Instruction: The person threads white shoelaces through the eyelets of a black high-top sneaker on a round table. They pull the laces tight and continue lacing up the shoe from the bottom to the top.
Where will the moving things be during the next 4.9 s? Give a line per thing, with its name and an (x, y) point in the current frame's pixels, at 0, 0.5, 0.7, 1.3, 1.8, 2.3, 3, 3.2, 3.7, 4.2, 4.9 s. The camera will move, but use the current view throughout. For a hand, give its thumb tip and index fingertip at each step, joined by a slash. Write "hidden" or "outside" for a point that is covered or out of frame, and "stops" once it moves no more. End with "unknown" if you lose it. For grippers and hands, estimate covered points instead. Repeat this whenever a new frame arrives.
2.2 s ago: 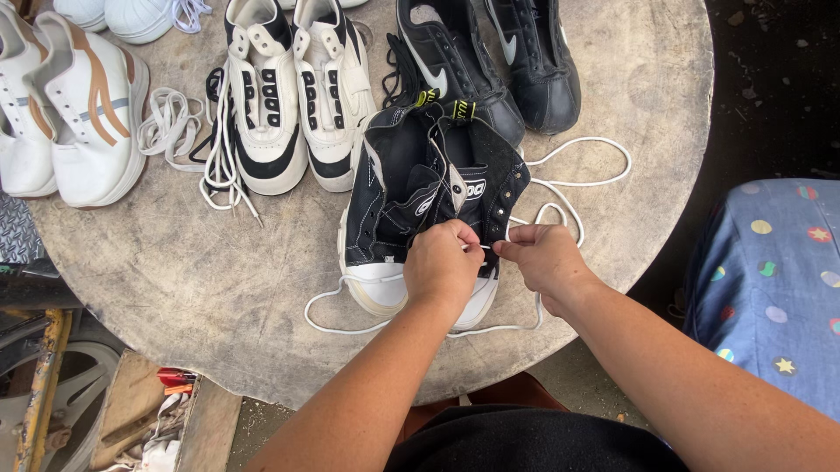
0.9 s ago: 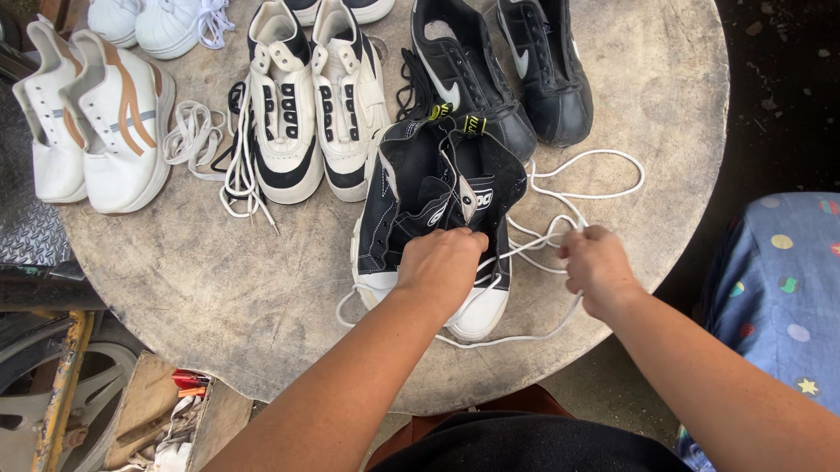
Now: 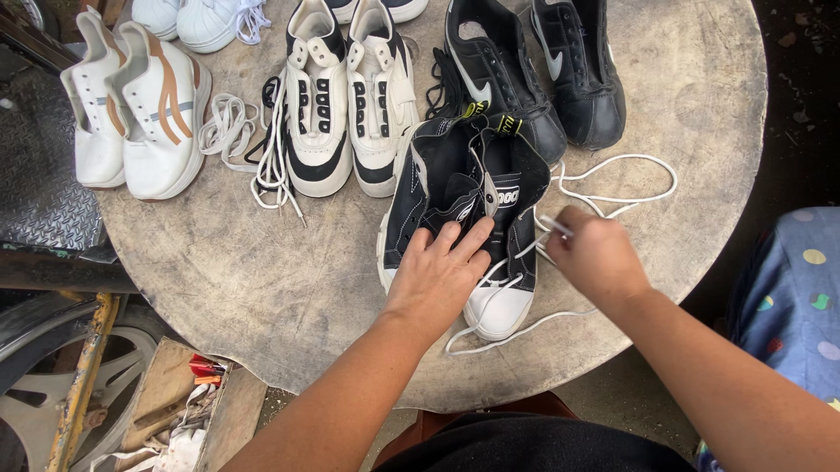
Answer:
white shoelace: (535, 246) (524, 257) (521, 256) (539, 251) (585, 238) (582, 239) (578, 247) (576, 245) (575, 244) (488, 279) (498, 276)
left hand: (452, 273)/(471, 263) (446, 277)/(468, 259) (444, 279)/(465, 263) (449, 281)/(462, 264) (480, 263)/(458, 271) (468, 255)/(451, 261) (469, 259)/(468, 276) (472, 262)/(468, 278) (465, 271)/(467, 278) (411, 267)/(401, 274) (473, 282)/(457, 258)
right hand: (558, 238)/(561, 234) (537, 261)/(532, 243) (530, 262)/(536, 251) (670, 208)/(682, 210) (515, 244)/(509, 242) (501, 262)/(495, 256) (483, 277)/(485, 275) (483, 276)/(484, 272) (482, 276)/(478, 272) (506, 245)/(501, 241) (546, 258)/(497, 236)

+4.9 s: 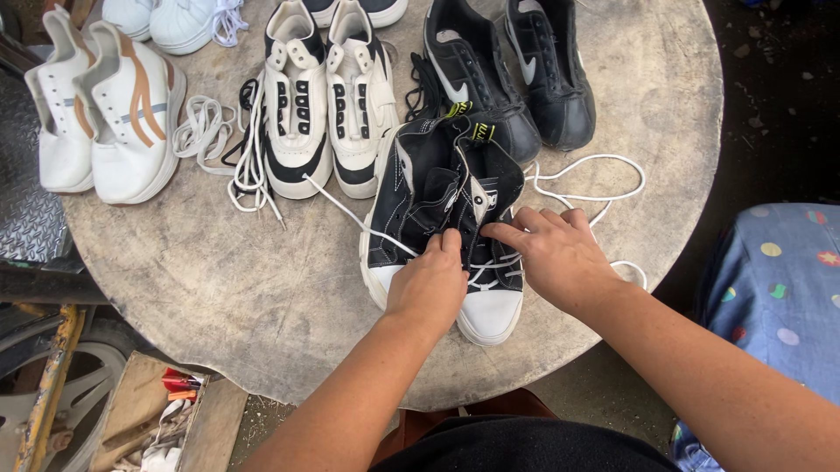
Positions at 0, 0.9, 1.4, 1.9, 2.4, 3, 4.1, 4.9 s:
white shoelace: (490, 267) (488, 272) (487, 272) (488, 269) (516, 231) (516, 243) (494, 267) (469, 280)
left hand: (465, 274)/(449, 251) (450, 261)/(450, 238) (415, 269)/(420, 269) (450, 266)/(449, 255) (499, 278)/(480, 275) (469, 258)/(443, 215) (482, 247)/(456, 240) (447, 246)/(449, 253)
right hand: (535, 249)/(488, 229) (516, 273)/(512, 255) (552, 253)/(541, 249) (526, 262)/(530, 263) (535, 201)/(543, 234) (601, 200)/(589, 226) (514, 251)/(509, 250) (468, 250)/(471, 248)

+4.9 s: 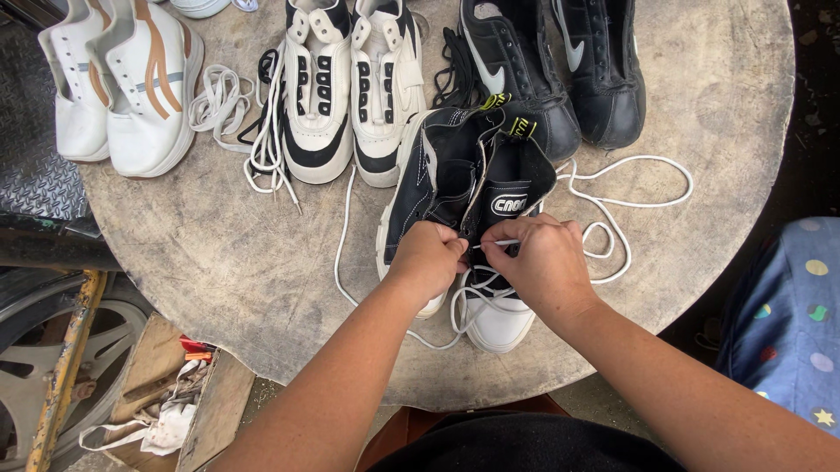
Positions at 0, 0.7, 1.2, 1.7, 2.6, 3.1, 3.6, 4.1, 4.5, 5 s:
black high-top sneaker: (508, 229) (505, 227) (508, 237) (514, 232) (518, 235) (510, 237) (510, 235) (507, 230) (507, 250) (504, 237)
white shoelace: (486, 282) (482, 283) (492, 278) (498, 278) (502, 276) (504, 271) (502, 273) (497, 265) (484, 278) (493, 309)
left hand: (464, 242)/(466, 249) (465, 253)/(464, 256) (377, 222)/(384, 225) (467, 249)/(473, 231) (292, 153)/(280, 131) (480, 257)/(473, 243) (480, 272)/(468, 263) (474, 280)/(460, 277) (480, 187)/(472, 229) (336, 44)/(342, 126)
right hand: (487, 251)/(490, 247) (480, 252)/(480, 246) (518, 231)/(525, 240) (527, 245)/(521, 232) (533, 259)/(531, 250) (535, 264)/(517, 247) (538, 271)/(519, 231) (521, 277)/(505, 234) (472, 257)/(466, 247) (522, 290)/(528, 288)

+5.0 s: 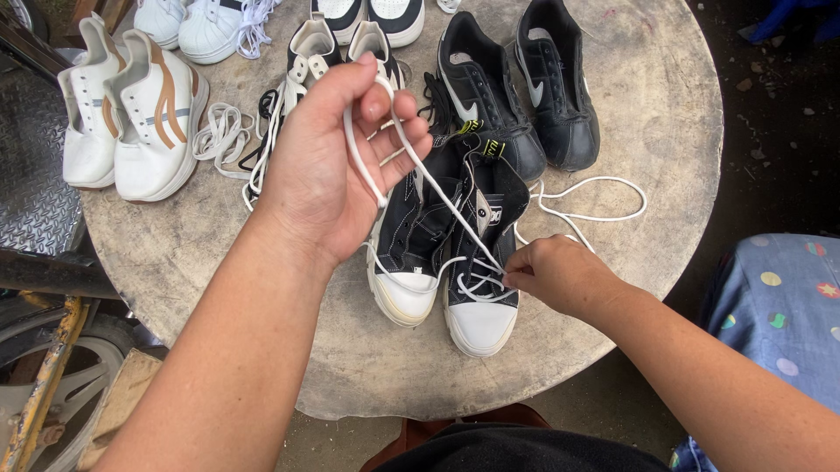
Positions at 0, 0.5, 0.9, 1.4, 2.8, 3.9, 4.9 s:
white shoelace: (483, 262) (476, 273) (477, 274) (494, 286) (497, 270) (501, 258) (501, 262)
left hand: (362, 57)/(365, 116) (407, 159)/(415, 154) (465, 223)/(463, 224) (485, 239)/(485, 237) (490, 248)/(494, 237) (501, 254)/(495, 234) (499, 248)/(497, 244)
right hand: (507, 285)/(512, 284) (514, 287)/(514, 287) (509, 270)/(505, 258) (490, 254)/(512, 254) (508, 256)/(512, 260) (516, 262)/(507, 251) (513, 249)/(518, 250)

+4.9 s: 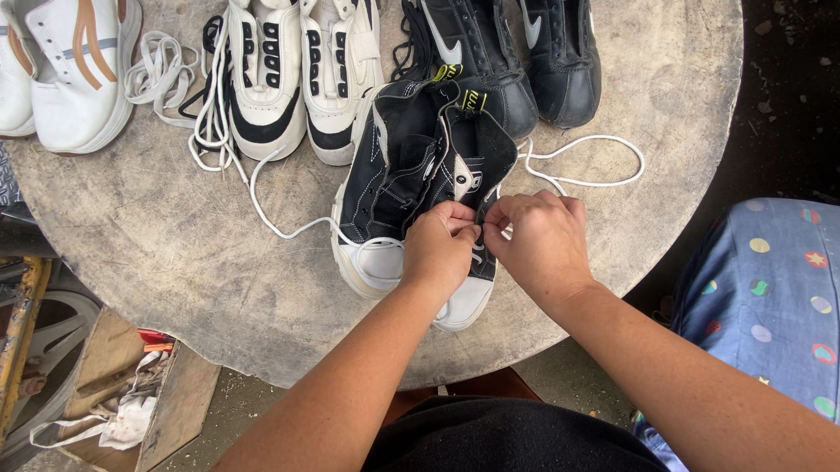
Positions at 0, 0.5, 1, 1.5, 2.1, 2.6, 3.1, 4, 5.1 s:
black high-top sneaker: (472, 207) (475, 206) (482, 214) (480, 218) (487, 216) (472, 213) stops
white shoelace: (478, 243) (480, 243) (513, 220) (500, 233) (481, 242) (467, 245) (468, 245) (483, 230) (480, 252)
left hand: (476, 227)/(475, 221) (473, 227)/(475, 215) (470, 242)/(484, 223) (446, 236)/(450, 211) (385, 208)/(394, 208) (431, 235)/(428, 233) (422, 236)/(428, 236) (465, 238)/(463, 236) (442, 199)/(428, 204)
right hand: (491, 229)/(497, 230) (491, 231)/(499, 234) (617, 177)/(611, 178) (562, 207)/(551, 192) (626, 216)/(632, 214) (488, 238)/(494, 228) (510, 232)/(514, 226) (664, 21)/(683, 92) (539, 178)/(529, 174)

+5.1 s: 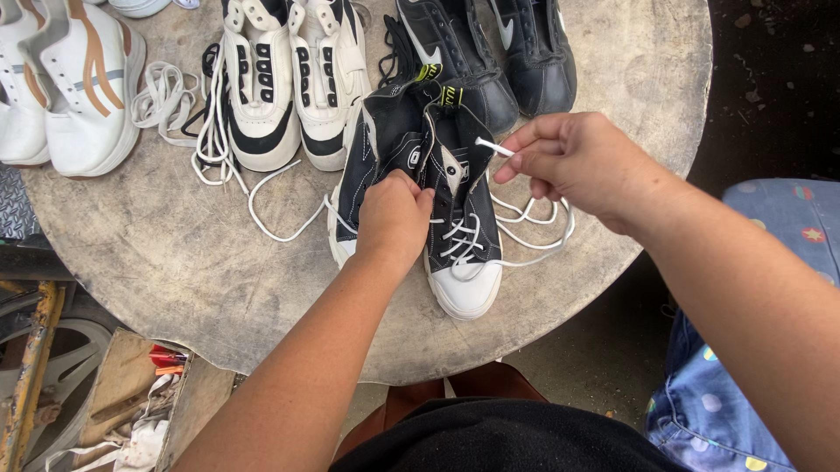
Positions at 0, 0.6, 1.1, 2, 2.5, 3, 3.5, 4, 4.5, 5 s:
black high-top sneaker: (462, 203) (460, 209) (459, 205) (465, 200) (473, 199) (469, 197) (468, 200) (482, 194) (474, 203) (482, 207)
white shoelace: (466, 239) (461, 238) (455, 242) (456, 240) (465, 242) (460, 236) (462, 238) (501, 212) (478, 232) (475, 238)
left hand: (431, 193)/(418, 200) (433, 210)/(431, 224) (428, 210)/(433, 215) (433, 208)/(440, 214) (433, 212)/(440, 215) (437, 210)/(440, 212) (435, 209)/(440, 209) (477, 198)/(471, 193) (454, 206)/(459, 197) (465, 219)/(455, 198)
right hand: (516, 164)/(508, 161) (466, 197)/(467, 194) (446, 211)/(448, 208) (445, 210)/(449, 207) (450, 213)/(451, 206) (456, 210)/(455, 203) (454, 207)/(455, 197) (493, 170)/(490, 163) (499, 180)/(500, 172) (491, 217)/(491, 210)

